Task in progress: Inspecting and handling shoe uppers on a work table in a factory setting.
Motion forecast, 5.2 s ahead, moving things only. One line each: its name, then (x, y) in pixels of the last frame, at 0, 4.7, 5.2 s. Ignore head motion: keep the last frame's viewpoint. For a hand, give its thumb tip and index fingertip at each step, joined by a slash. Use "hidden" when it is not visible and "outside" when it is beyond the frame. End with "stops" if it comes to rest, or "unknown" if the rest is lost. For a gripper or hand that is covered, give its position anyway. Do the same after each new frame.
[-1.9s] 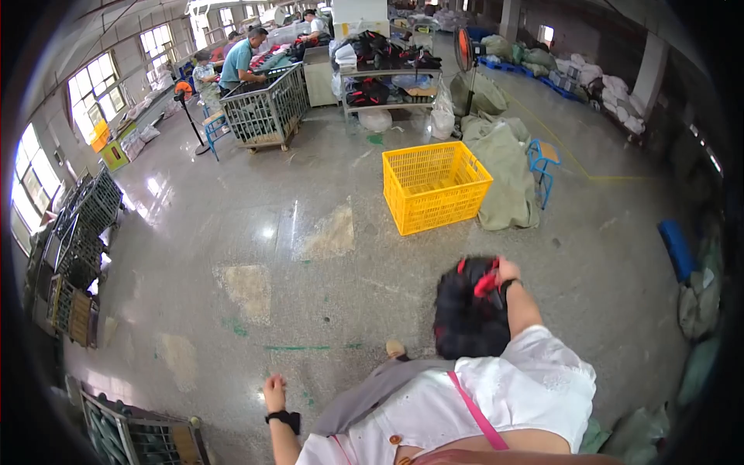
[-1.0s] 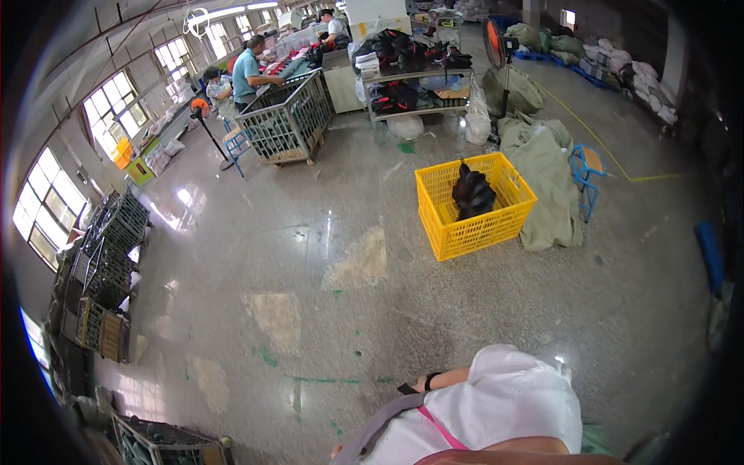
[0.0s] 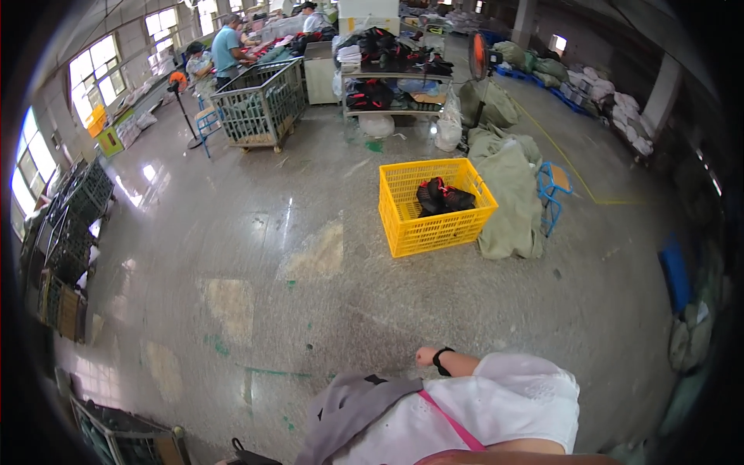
right hand: (417, 363)/(417, 363) (388, 118)/(388, 121) (392, 121)/(392, 125)

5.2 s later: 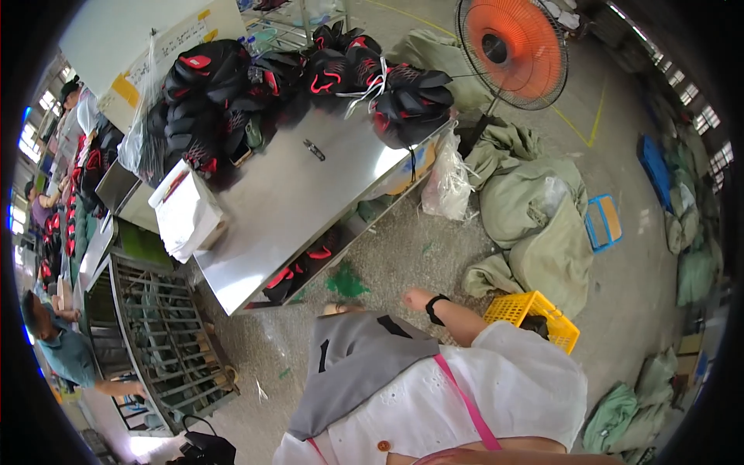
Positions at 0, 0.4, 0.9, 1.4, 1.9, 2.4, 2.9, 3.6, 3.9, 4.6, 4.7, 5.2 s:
laced black and red shoe upper: (329, 72) (329, 72) (329, 72) (329, 72) (329, 72) (329, 72) (333, 78) (300, 72) (305, 83) (329, 91) (330, 98) (274, 155)
black and red shoe upper: (365, 63) (365, 63) (365, 63) (365, 63) (365, 63) (365, 63) (365, 63) (365, 63) (365, 63) (365, 63) (365, 63) (366, 78)
left hand: outside (226, 261)/(227, 238) (253, 164)/(254, 144) (262, 100)/(257, 80) (311, 81)/(286, 72) (301, 88)/(283, 71) (335, 114)/(338, 105) (275, 103)/(277, 107) (296, 103)/(301, 108) (333, 118)/(331, 121) (331, 126)/(328, 129) (304, 187)/(303, 187)
right hand: (407, 302)/(408, 304) (412, 229)/(417, 207) (380, 176)/(377, 145) (381, 162)/(379, 148) (392, 184)/(379, 143) (379, 164)/(378, 148) (371, 163)/(371, 147) (368, 166)/(365, 149) (366, 165)/(364, 151) (374, 171)/(366, 153) (385, 172)/(374, 158) (378, 66)/(384, 61)

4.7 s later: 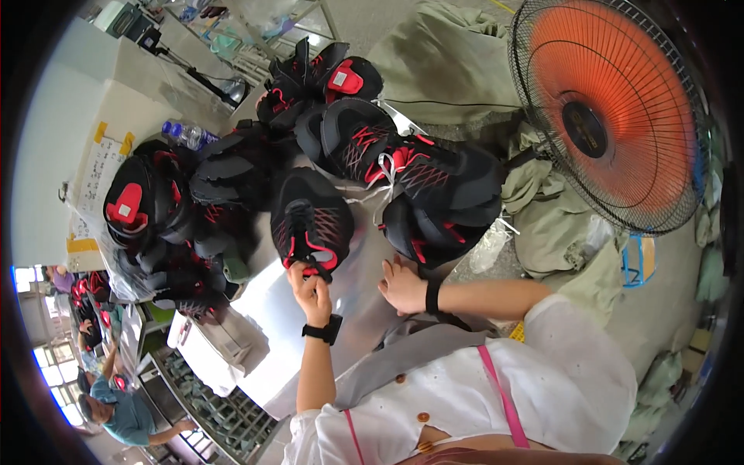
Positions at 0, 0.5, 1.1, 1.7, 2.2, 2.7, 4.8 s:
laced black and red shoe upper: (312, 221) (268, 314) stops
black and red shoe upper: (360, 139) (363, 135) (373, 173) (385, 183) (338, 179) (353, 213) (334, 184)
black and red shoe upper: (310, 131) (310, 131) (310, 131) (297, 141) (284, 165) (268, 200) hidden
left hand: (323, 279)/(321, 282) (312, 344)/(310, 342) (315, 347)/(304, 340) (328, 172)/(309, 172) (336, 222)/(337, 207) (324, 237)/(323, 221) (325, 349)/(293, 345)
right hand: (401, 307)/(386, 282) (378, 122)/(387, 95) (390, 155)/(379, 147) (414, 152)/(405, 157) (403, 155)/(391, 150) (362, 180)/(350, 166) (386, 271)/(355, 252)

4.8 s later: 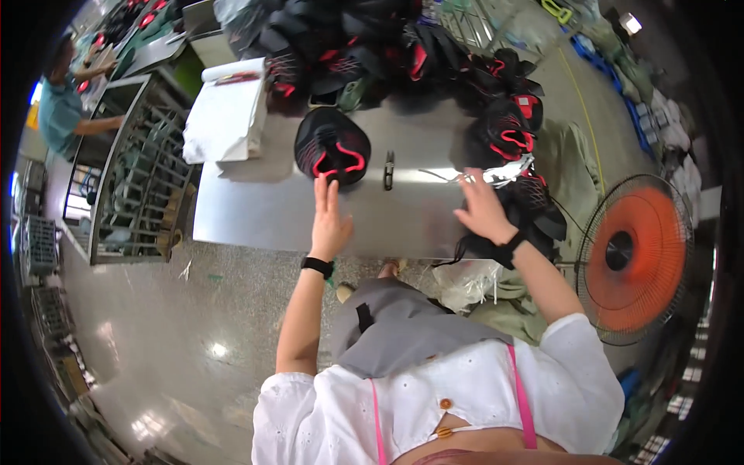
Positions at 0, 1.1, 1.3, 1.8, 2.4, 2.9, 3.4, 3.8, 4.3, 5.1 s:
laced black and red shoe upper: (332, 148) (332, 148) (332, 148) (332, 148) (332, 148) (332, 148) (332, 148) (332, 148) (332, 148) (328, 124)
black and red shoe upper: hidden (309, 202) (309, 202) (313, 197) (365, 207) (304, 205) (290, 234) (290, 234) hidden hidden
left hand: (343, 216)/(335, 181) (400, 347)/(382, 342) (393, 350)/(375, 347) (386, 357)/(369, 355) (388, 354)/(372, 352) (390, 351)/(373, 351) (392, 347)/(375, 348) (390, 344)/(373, 345) (354, 358)/(346, 358) (329, 333)/(324, 330)
right hand: (459, 210)/(462, 176) (369, 240)/(377, 209) (353, 226)/(362, 194) (335, 181)/(363, 172) (402, 184)/(405, 184) (338, 183)/(370, 169) (430, 327)/(418, 310) (430, 320)/(420, 305) (337, 259)/(323, 254) (409, 148)/(392, 142)

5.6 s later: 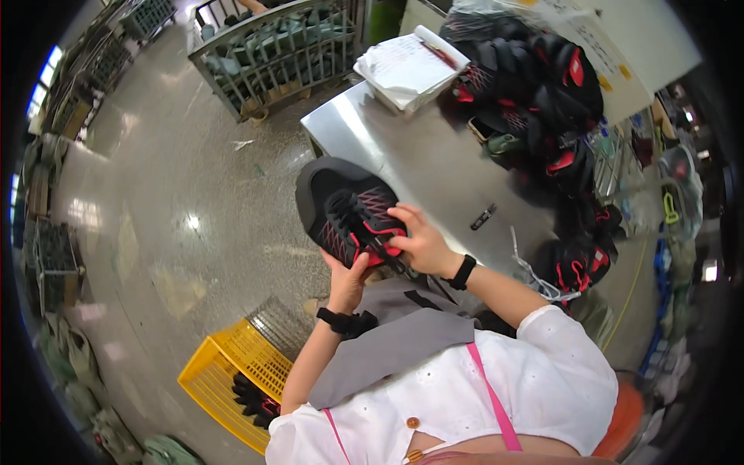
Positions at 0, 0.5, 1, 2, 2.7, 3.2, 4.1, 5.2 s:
laced black and red shoe upper: (349, 215) (324, 237) (338, 199) (353, 172) (358, 178) hidden hidden hidden
left hand: (358, 255)/(333, 235) (330, 263)/(301, 254) (340, 220)/(322, 213) (372, 193)/(357, 183) (320, 327)/(318, 326) (325, 305)/(324, 308) (341, 303)/(336, 300) (336, 316)/(332, 316)
right hand: (405, 249)/(396, 244) (428, 206)/(423, 159) (441, 211)/(432, 158) (441, 214)/(435, 159) (444, 206)/(436, 155) (412, 198)/(405, 182) (394, 183)/(399, 175) (396, 181)/(398, 176)

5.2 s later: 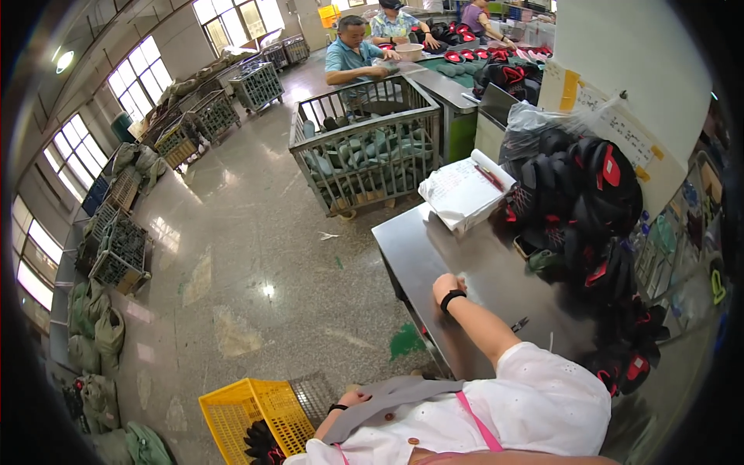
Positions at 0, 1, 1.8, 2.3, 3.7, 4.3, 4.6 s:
left hand: (372, 395)/(368, 395) (333, 452)/(328, 454) (353, 400)/(352, 398) (352, 374)/(352, 370) (380, 361)/(379, 356) stops
right hand: (453, 291)/(456, 287) (455, 291)/(460, 280) (455, 291)/(459, 281) (450, 288)/(457, 281) (387, 362)/(386, 355) stops

